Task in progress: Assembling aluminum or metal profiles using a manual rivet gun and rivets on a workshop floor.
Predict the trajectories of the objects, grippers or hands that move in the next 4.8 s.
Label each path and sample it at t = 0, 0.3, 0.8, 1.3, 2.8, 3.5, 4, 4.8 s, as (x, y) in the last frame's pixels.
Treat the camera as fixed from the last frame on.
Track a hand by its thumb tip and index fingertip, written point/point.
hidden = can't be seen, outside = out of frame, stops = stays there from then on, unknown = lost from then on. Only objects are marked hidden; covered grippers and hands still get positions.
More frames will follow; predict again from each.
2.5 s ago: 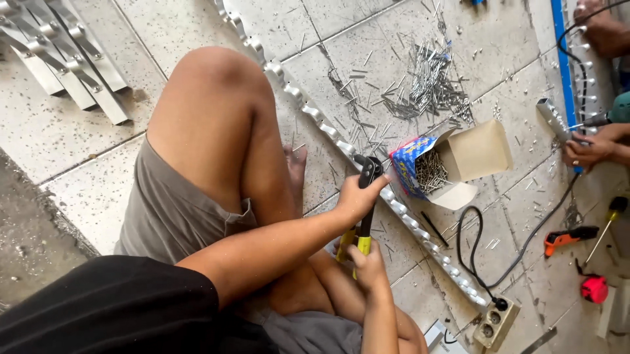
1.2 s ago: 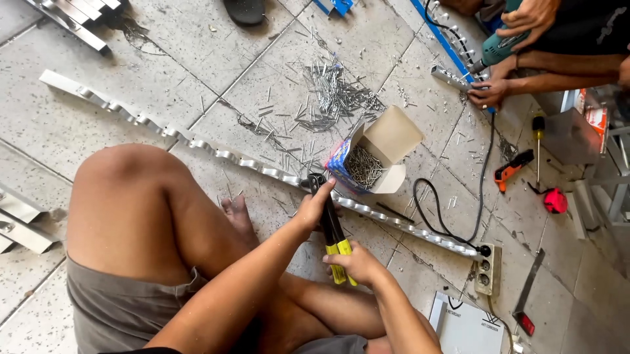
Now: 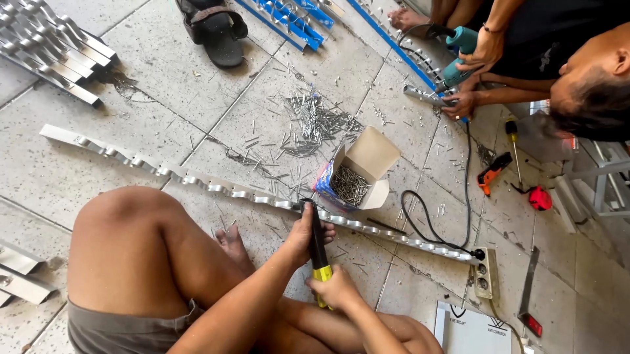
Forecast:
black rivet gun with yellow handles: (317, 248) (318, 253) (318, 248) (326, 245) (324, 256) (324, 238) (329, 231) (325, 229)
left hand: (306, 203)/(328, 224) (305, 205)/(327, 227) (303, 204)/(322, 224) (304, 199)/(323, 220) (327, 219)/(313, 222) (327, 265)/(316, 223) (329, 254)/(321, 221) (324, 254)/(319, 221)
right hand: (310, 282)/(324, 279) (319, 294)/(323, 292) (310, 282)/(326, 284) (337, 278)/(350, 282) (339, 309)/(335, 303) (342, 241)/(339, 238) (349, 188)/(347, 181) (347, 186)/(343, 187)

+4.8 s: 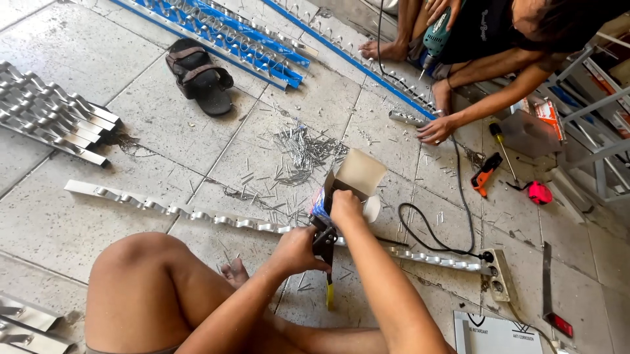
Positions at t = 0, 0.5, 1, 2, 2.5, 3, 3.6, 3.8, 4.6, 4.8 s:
black rivet gun with yellow handles: (325, 248) (325, 246) (338, 275) (335, 297) (332, 275) (322, 266) (306, 263) (303, 261) (304, 259) (315, 264)
small silver rivet: hidden (337, 205) (353, 246) (359, 261) hidden hidden hidden hidden hidden hidden
left hand: (328, 273)/(318, 241) (330, 274)/(318, 243) (336, 301)/(323, 269) (339, 312)/(329, 284) (354, 284)/(329, 280) (335, 231)/(330, 245) (304, 235)/(303, 243) (301, 233)/(302, 243) (297, 225)/(302, 242) (303, 226)/(311, 243)
right hand: (341, 204)/(338, 206) (340, 210)/(342, 211) (362, 248)/(359, 247) (362, 257)/(355, 262) (354, 260)/(343, 252) (313, 306)/(316, 303) (309, 297)/(309, 301) (308, 295)/(309, 301) (308, 292)/(313, 297) (325, 295)/(332, 299)

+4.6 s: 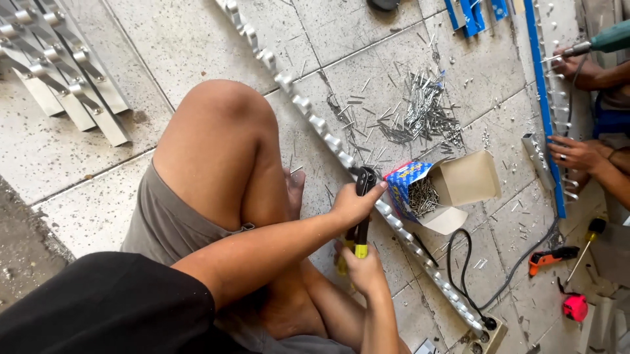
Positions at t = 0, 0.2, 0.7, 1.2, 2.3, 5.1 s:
black rivet gun with yellow handles: (360, 218) (364, 230) (370, 237) (360, 232) (364, 239) hidden
left hand: (382, 186)/(371, 203) (386, 192)/(377, 211) (381, 189)/(376, 221) (373, 190)/(372, 221) (368, 187)/(366, 217) (220, 98)/(232, 80)
right hand: (340, 247)/(341, 254) (350, 260)/(353, 268) (382, 279)/(380, 283) (341, 263)/(347, 263) (367, 276)/(370, 286) (330, 77)/(330, 68)

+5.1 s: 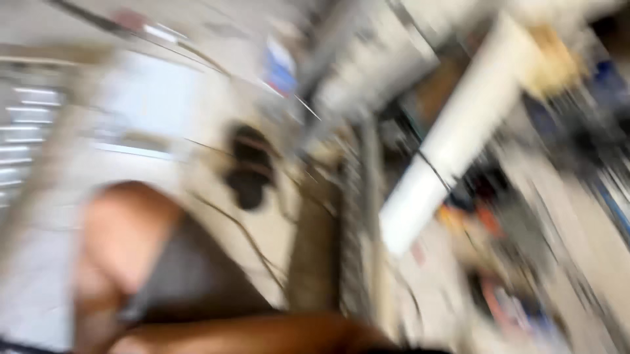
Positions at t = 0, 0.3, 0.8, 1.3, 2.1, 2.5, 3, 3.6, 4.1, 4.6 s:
black rivet gun with yellow handles: hidden (193, 283) (226, 280) (240, 258) (256, 265) (287, 285) (285, 293) (280, 297) (268, 302) (252, 265)
small silver rivet: hidden hidden hidden hidden (277, 200) (275, 247) (251, 281) (260, 281) (274, 281) hidden
left hand: (42, 319)/(40, 296) (197, 281)/(186, 268) (232, 284)/(231, 273) (251, 276)/(245, 249) (254, 278)/(248, 264) (283, 298)/(275, 287) (282, 306)/(280, 303) (286, 300)/(284, 294) (277, 301)/(280, 296) (237, 244)/(253, 244)
right hand: (36, 245)/(54, 230) (228, 289)/(217, 300) (267, 220)/(270, 213) (274, 200)/(269, 195) (282, 202)/(279, 198) (279, 257)/(275, 249) (266, 295)/(247, 277) (271, 283)/(255, 268) (284, 279)/(272, 269) (272, 326)/(254, 293)

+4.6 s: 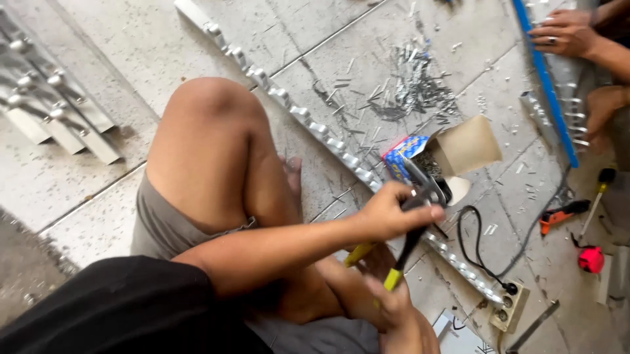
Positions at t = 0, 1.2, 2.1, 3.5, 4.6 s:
black rivet gun with yellow handles: (406, 231) (379, 216) (371, 226) stops
left hand: (437, 216)/(428, 219) (383, 171)/(382, 202) (384, 184)/(386, 208) (377, 182)/(381, 213) (381, 183)/(380, 215)
right hand: (369, 284)/(369, 242) (369, 248)/(372, 256) (352, 261)/(360, 261) (351, 257)/(359, 264) (380, 273)/(384, 269)

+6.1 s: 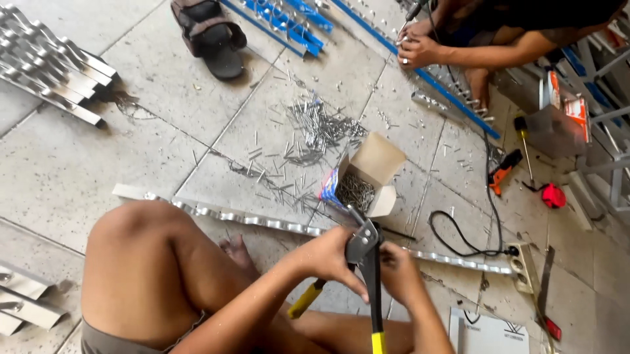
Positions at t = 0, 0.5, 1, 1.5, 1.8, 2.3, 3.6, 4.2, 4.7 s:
black rivet gun with yellow handles: (358, 270) (341, 245) (342, 249) (345, 277) (352, 294) (351, 298) (332, 260) (315, 231) (345, 252)
small silver rivet: hidden hidden (363, 179) (381, 234) (396, 260) (391, 269) hidden hidden hidden
left hand: (364, 298)/(365, 262) (336, 268)/(329, 231) (340, 268)/(329, 236) (344, 277)/(349, 256) (351, 291)/(354, 276) (344, 298)/(351, 285) (326, 278)/(333, 249) (305, 246)/(309, 230) (344, 261)/(343, 245)
right hand: (374, 264)/(368, 255) (351, 188)/(353, 185) (359, 181)/(360, 178) (390, 233)/(386, 223) (404, 266)/(397, 253) (397, 266)/(391, 265) (343, 208)/(332, 184) (307, 120)/(305, 119) (366, 153)/(366, 151)

